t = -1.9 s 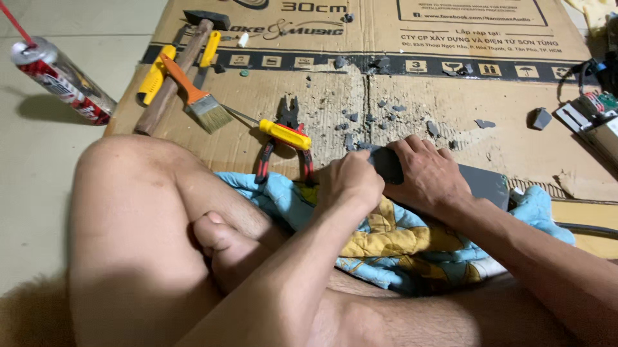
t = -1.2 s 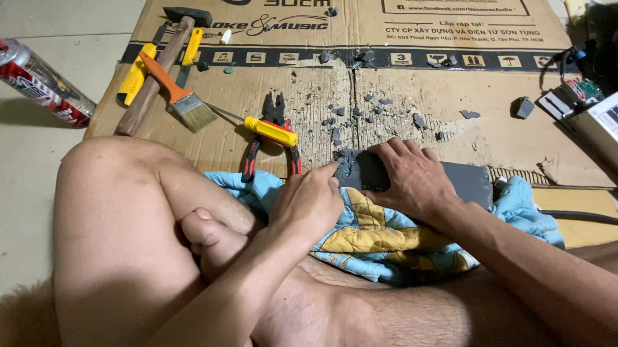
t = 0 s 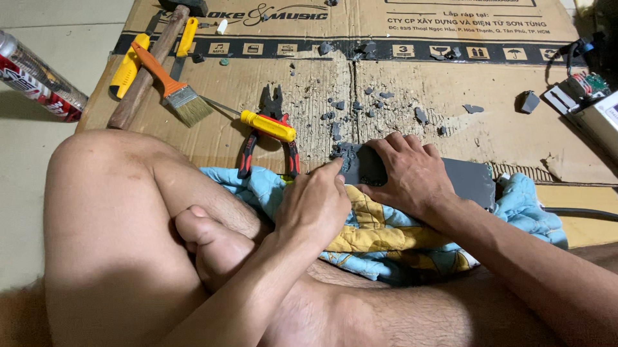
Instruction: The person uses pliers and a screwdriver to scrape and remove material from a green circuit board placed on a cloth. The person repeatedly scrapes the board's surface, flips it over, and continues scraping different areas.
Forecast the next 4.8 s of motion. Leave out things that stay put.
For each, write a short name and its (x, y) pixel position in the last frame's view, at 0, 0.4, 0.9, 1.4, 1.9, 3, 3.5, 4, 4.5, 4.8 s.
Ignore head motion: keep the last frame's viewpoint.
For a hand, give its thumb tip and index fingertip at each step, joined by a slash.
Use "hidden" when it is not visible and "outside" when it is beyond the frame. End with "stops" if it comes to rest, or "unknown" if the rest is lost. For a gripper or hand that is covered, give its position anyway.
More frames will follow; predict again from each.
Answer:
thin metal scraping tool: hidden hidden hidden hidden (305, 144) (349, 168) (352, 170) hidden hidden hidden
left hand: (333, 176)/(339, 161) (336, 171)/(339, 158) (353, 179)/(347, 164) (342, 163)/(348, 157) (309, 154)/(307, 142) (328, 177)/(343, 164) (347, 189)/(351, 179) (348, 190)/(348, 160) (357, 168)/(357, 161) (351, 171)/(352, 167)
right hand: (362, 189)/(371, 143) (360, 190)/(369, 144) (367, 189)/(371, 146) (366, 188)/(371, 145) (346, 164)/(367, 145) (374, 205)/(392, 139) (372, 207)/(386, 142) (372, 205)/(388, 143) (373, 203)/(391, 146) (376, 203)/(391, 148)

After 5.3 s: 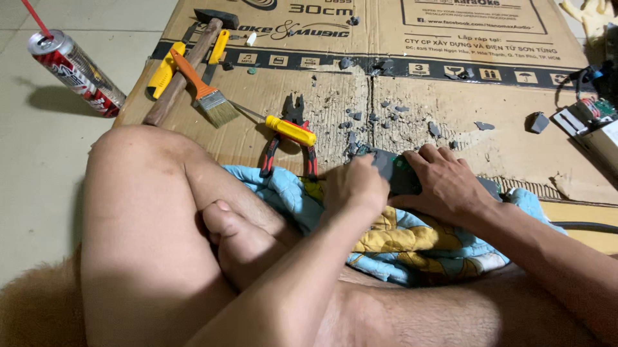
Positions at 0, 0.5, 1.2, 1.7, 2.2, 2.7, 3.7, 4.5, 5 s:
left hand: (375, 166)/(376, 165) (355, 151)/(363, 161) (354, 182)/(363, 175) (358, 182)/(365, 175) (358, 188)/(368, 179) (354, 167)/(360, 166) (355, 193)/(361, 175) (351, 181)/(357, 167) (364, 179)/(362, 176)
right hand: (386, 206)/(406, 156) (389, 208)/(406, 153) (371, 199)/(394, 153) (377, 197)/(392, 154) (377, 196)/(395, 155) (379, 200)/(392, 158) (380, 198)/(394, 157) (379, 204)/(391, 163) (381, 202)/(392, 159)

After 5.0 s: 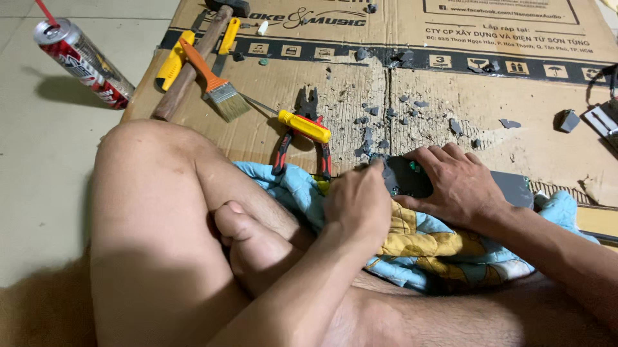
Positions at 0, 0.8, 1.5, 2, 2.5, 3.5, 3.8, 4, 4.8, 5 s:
gray-coated green circuit board: (453, 182) (455, 186) (452, 187) (454, 189) (446, 194) (449, 190) stops
thin metal scraping tool: hidden hidden hidden (385, 161) (375, 175) hidden hidden hidden hidden hidden
left hand: (382, 179)/(378, 175) (377, 174)/(377, 167) (371, 184)/(377, 164) (382, 168)/(388, 160) (366, 190)/(367, 175) (363, 181)/(367, 168) (365, 182)/(371, 162) (365, 186)/(368, 168) (367, 190)/(372, 171) (370, 185)/(375, 167)
right hand: (397, 202)/(409, 157) (395, 206)/(411, 159) (396, 202)/(410, 158) (384, 167)/(398, 156) (427, 133)/(422, 129) (417, 222)/(412, 156) (417, 223)/(413, 156) (418, 222)/(414, 157) (415, 218)/(414, 156) (417, 217)/(412, 156)

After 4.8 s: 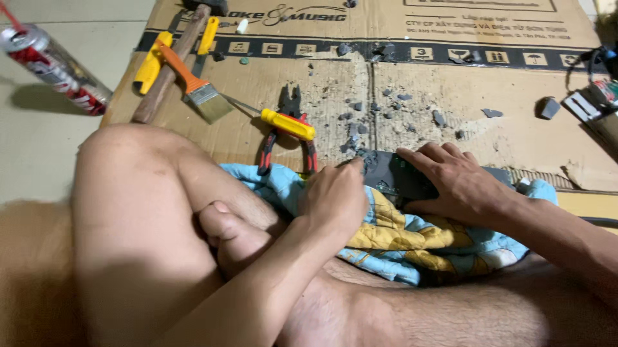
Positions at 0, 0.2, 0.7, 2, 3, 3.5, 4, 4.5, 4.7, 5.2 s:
thin metal scraping tool: hidden hidden hidden hidden (352, 166) (350, 166) (365, 163) (365, 160) (366, 157) (343, 160)
left hand: (353, 185)/(357, 166) (355, 180)/(361, 162) (358, 198)/(360, 178) (366, 203)/(367, 181) (340, 167)/(338, 183) (343, 167)/(326, 177) (363, 175)/(350, 189) (364, 171)/(356, 191) (367, 166)/(352, 183) (345, 165)/(334, 176)
right hand: (403, 211)/(399, 149) (405, 210)/(397, 149) (407, 212)/(400, 149) (403, 210)/(399, 148) (412, 214)/(397, 153) (410, 211)/(396, 149) (408, 211)/(400, 151) (406, 208)/(398, 150) (406, 208)/(399, 148) (384, 164)/(395, 150)

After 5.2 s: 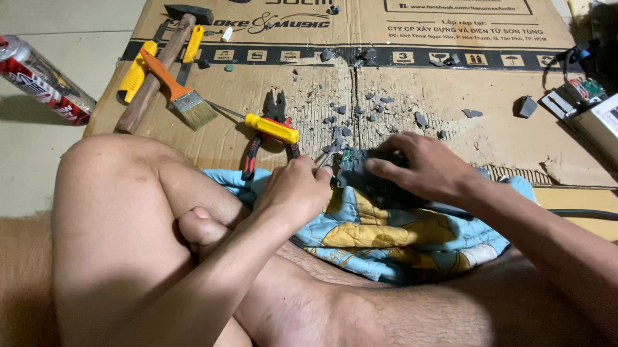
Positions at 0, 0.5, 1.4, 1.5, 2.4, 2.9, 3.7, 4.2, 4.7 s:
gray-coated green circuit board: (415, 179) (410, 179) (413, 154) (416, 155) (402, 163) stops
thin metal scraping tool: (323, 162) (325, 172) (299, 150) (301, 150) (329, 160) (335, 166) (326, 158) (330, 154) (330, 151)
left hand: (324, 167)/(316, 178) (326, 185)/(319, 174) (295, 167)/(289, 165) (303, 165)/(290, 173) (310, 167)/(314, 170) (313, 177)/(325, 169) (326, 181)/(332, 177) (335, 182)/(325, 161) (329, 179)/(323, 157)
right hand: (365, 165)/(377, 151) (383, 132)/(383, 132) (393, 181)/(411, 137) (389, 179)/(414, 131) (368, 182)/(394, 135) (360, 177)/(388, 133) (360, 184)/(392, 140) (362, 184)/(399, 146) (360, 184)/(400, 148)

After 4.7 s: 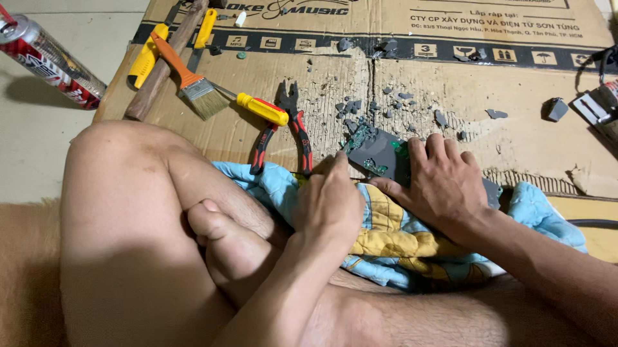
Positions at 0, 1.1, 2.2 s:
left hand: (341, 179)/(336, 154) (335, 169)/(342, 153) (323, 191)/(339, 165)
right hand: (372, 184)/(418, 148) (374, 184)/(413, 145) (383, 199)/(404, 150)

